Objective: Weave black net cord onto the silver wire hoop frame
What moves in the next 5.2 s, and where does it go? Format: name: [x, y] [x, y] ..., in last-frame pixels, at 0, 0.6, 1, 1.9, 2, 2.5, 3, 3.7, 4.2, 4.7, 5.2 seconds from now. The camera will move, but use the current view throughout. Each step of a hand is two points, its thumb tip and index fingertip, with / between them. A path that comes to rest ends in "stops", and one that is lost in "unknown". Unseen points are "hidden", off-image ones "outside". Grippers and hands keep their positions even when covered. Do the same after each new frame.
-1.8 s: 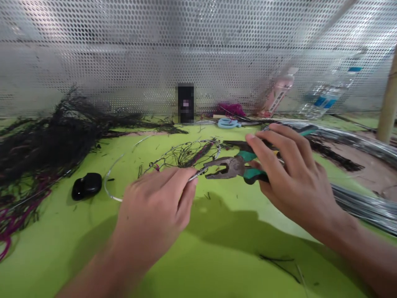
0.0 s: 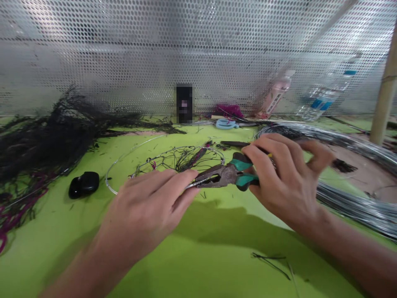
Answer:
silver wire hoop with black net cord: [179, 168] [180, 168] [181, 169] [184, 167] [185, 166] [189, 167] [193, 173] [204, 173] [195, 185] stops
green-handled pliers: [244, 171] [243, 170] [245, 173] [264, 162] [272, 144] [265, 158] stops
short thin tie wire: hidden hidden hidden hidden hidden hidden hidden hidden hidden [247, 172] [250, 189]
left hand: [191, 183]/[192, 180] [192, 185]/[195, 177] [195, 186]/[197, 176] [199, 189]/[201, 180] [199, 189]/[200, 179] [196, 189]/[202, 186] [202, 201]/[196, 208] [182, 201]/[190, 196] [199, 233]/[196, 219] [197, 226]/[195, 222] [187, 230]/[193, 230]
right hand: [255, 161]/[245, 151] [259, 166]/[242, 152] [250, 160]/[242, 156] [274, 146]/[256, 131] [275, 150]/[263, 136] [236, 171]/[228, 154] [236, 193]/[217, 191] [237, 182]/[236, 182] [264, 164]/[261, 168] [263, 180]/[251, 182] [255, 198]/[254, 201]

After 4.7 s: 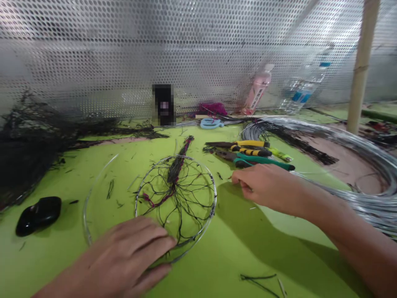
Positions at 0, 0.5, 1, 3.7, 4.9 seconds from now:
silver wire hoop with black net cord: [176, 201] [176, 203] [167, 196] [179, 196] [172, 198]
short thin tie wire: [232, 177] [234, 201] [241, 272] hidden hidden
left hand: [172, 263]/[174, 250] [163, 264]/[172, 261] [159, 240]/[174, 233] [194, 257]/[193, 228] [195, 251]/[193, 231]
right hand: [249, 184]/[237, 188] [239, 213]/[238, 218] [237, 248]/[233, 274] unknown

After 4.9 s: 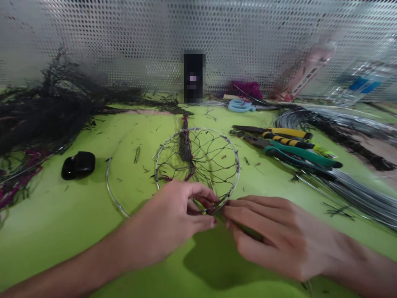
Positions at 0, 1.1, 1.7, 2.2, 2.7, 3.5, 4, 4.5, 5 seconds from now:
silver wire hoop with black net cord: [197, 170] [194, 170] [207, 175] [204, 171] [208, 169] [203, 174] [204, 174] [204, 175] [208, 175]
left hand: [218, 221]/[214, 204] [207, 211]/[211, 219] [210, 221]/[202, 241] [206, 220]/[205, 228] [214, 219]/[218, 218] [206, 227]/[206, 222] unknown
right hand: [234, 224]/[237, 237] [232, 222]/[233, 235] [232, 219]/[220, 230] [238, 226]/[223, 236] [235, 227]/[229, 236] [230, 222]/[213, 204] [226, 239]/[223, 239] [230, 238]/[220, 230] [230, 232]/[223, 211]

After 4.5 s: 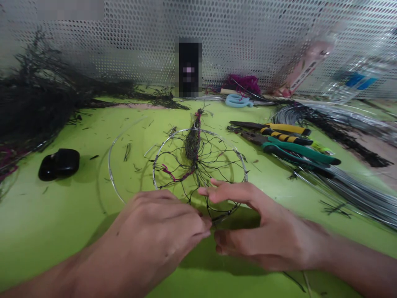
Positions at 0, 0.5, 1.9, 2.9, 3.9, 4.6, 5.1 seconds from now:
silver wire hoop with black net cord: [200, 174] [204, 174] [203, 169] [204, 172] [212, 177] [209, 176] [207, 177]
short thin tie wire: hidden hidden hidden [218, 226] hidden hidden [215, 239]
left hand: [204, 228]/[201, 242] [202, 227]/[199, 244] [215, 219]/[208, 239] [212, 228]/[214, 234] [224, 236]/[218, 241] [217, 233]/[218, 242] [200, 237]/[213, 243]
right hand: [227, 241]/[216, 234] [227, 236]/[220, 215] [229, 256]/[215, 262] [227, 226]/[225, 228] [220, 223]/[227, 229] [224, 240]/[224, 240] [222, 217]/[214, 218]

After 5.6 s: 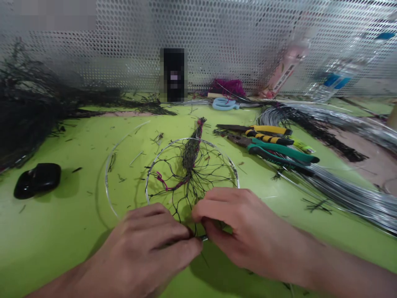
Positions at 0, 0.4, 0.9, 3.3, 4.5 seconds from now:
silver wire hoop with black net cord: [192, 184] [193, 183] [191, 179] [183, 179] [191, 180]
left hand: [185, 241]/[195, 254] [191, 238]/[195, 250] [198, 237]/[193, 247] [191, 238]/[189, 246] [194, 236]/[194, 243]
right hand: [208, 221]/[201, 232] [211, 224]/[207, 237] [211, 227]/[204, 240] unknown

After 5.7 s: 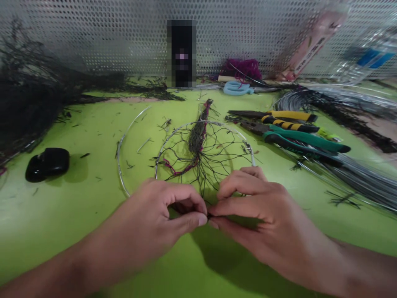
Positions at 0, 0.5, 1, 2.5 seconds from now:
short thin tie wire: hidden [204, 203] [207, 212] hidden
left hand: [204, 215]/[204, 225] [207, 208]/[204, 216] [209, 213]/[207, 216] [210, 207]/[205, 211]
right hand: [210, 214]/[210, 226] [216, 207]/[211, 213] [219, 223]/[222, 243] [210, 220]/[212, 217]

